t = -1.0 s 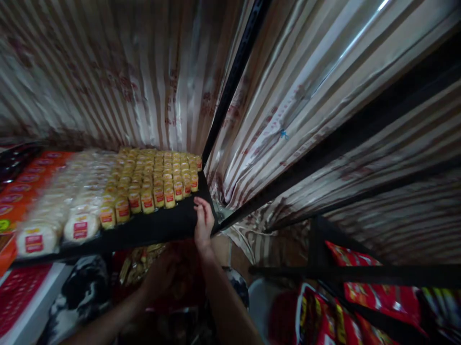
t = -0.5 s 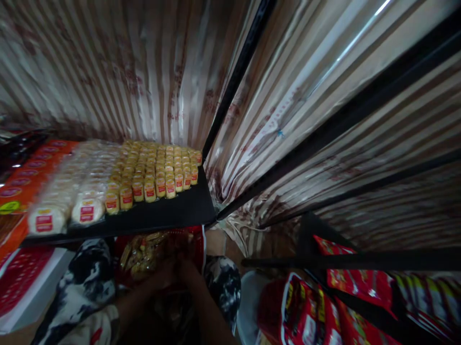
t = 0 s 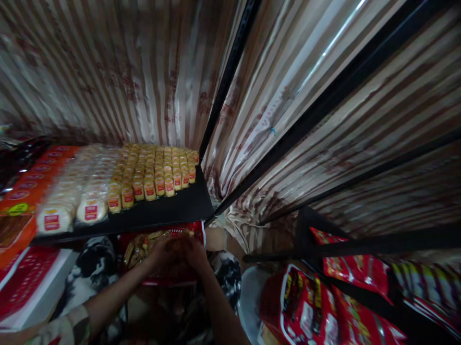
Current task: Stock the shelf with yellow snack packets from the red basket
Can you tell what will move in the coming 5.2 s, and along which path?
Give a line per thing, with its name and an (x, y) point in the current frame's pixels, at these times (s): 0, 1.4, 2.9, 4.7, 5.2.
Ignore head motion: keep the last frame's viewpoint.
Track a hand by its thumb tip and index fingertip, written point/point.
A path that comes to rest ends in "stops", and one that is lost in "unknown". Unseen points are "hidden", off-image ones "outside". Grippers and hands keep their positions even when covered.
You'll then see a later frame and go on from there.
left hand: (176, 251)/(181, 240) (193, 156)/(197, 147) (202, 157)/(202, 159) unknown
right hand: (187, 244)/(182, 240) (196, 177)/(201, 169) (206, 162)/(199, 163) (186, 242)/(182, 241) (189, 244)/(186, 240)

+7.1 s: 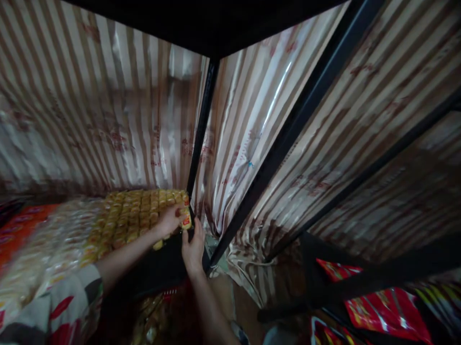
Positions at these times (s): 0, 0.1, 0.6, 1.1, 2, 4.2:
yellow snack packet with red label: (185, 218) (187, 204) (189, 197) (188, 199) hidden (181, 211)
left hand: (184, 215)/(185, 210) (186, 202)/(187, 197) (189, 199)/(188, 193) (188, 199)/(189, 198) (189, 213)/(193, 213) (159, 321)/(163, 311)
right hand: (187, 231)/(194, 219) (190, 223)/(194, 211) (191, 213)/(193, 205) (189, 212)/(187, 206) (188, 218)/(186, 212) unknown

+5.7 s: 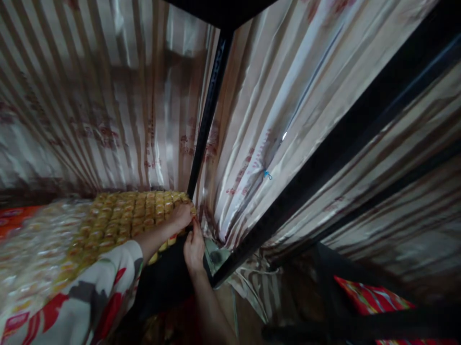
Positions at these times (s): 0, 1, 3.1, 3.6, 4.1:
right hand: (191, 233)/(192, 218) (186, 228)/(183, 215) unknown

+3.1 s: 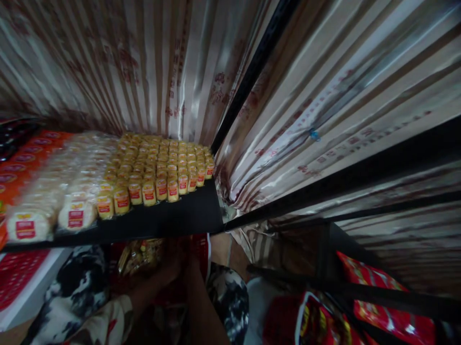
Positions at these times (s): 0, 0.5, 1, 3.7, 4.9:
yellow snack packet with red label: hidden hidden (171, 249) (211, 183) (209, 176)

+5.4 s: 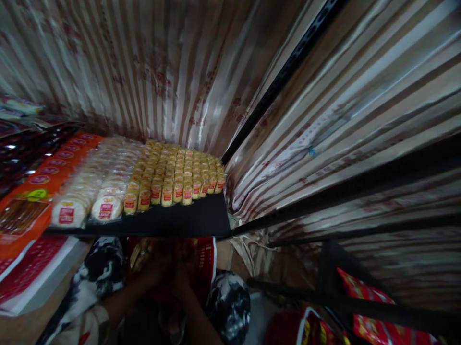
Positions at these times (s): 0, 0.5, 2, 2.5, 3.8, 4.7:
yellow snack packet with red label: hidden hidden (194, 234) (207, 232) (221, 189) (224, 187)
left hand: (170, 262)/(174, 249) (167, 258)/(171, 250) (186, 244)/(183, 234) (203, 227)/(203, 217) (216, 200)/(219, 196) (217, 196)/(220, 194)

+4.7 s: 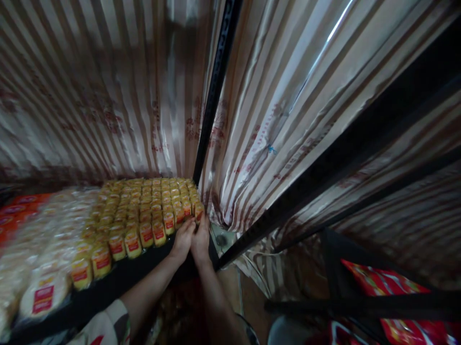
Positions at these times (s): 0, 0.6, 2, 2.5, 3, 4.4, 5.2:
yellow snack packet with red label: hidden hidden hidden hidden (144, 332) (177, 249) (189, 217)

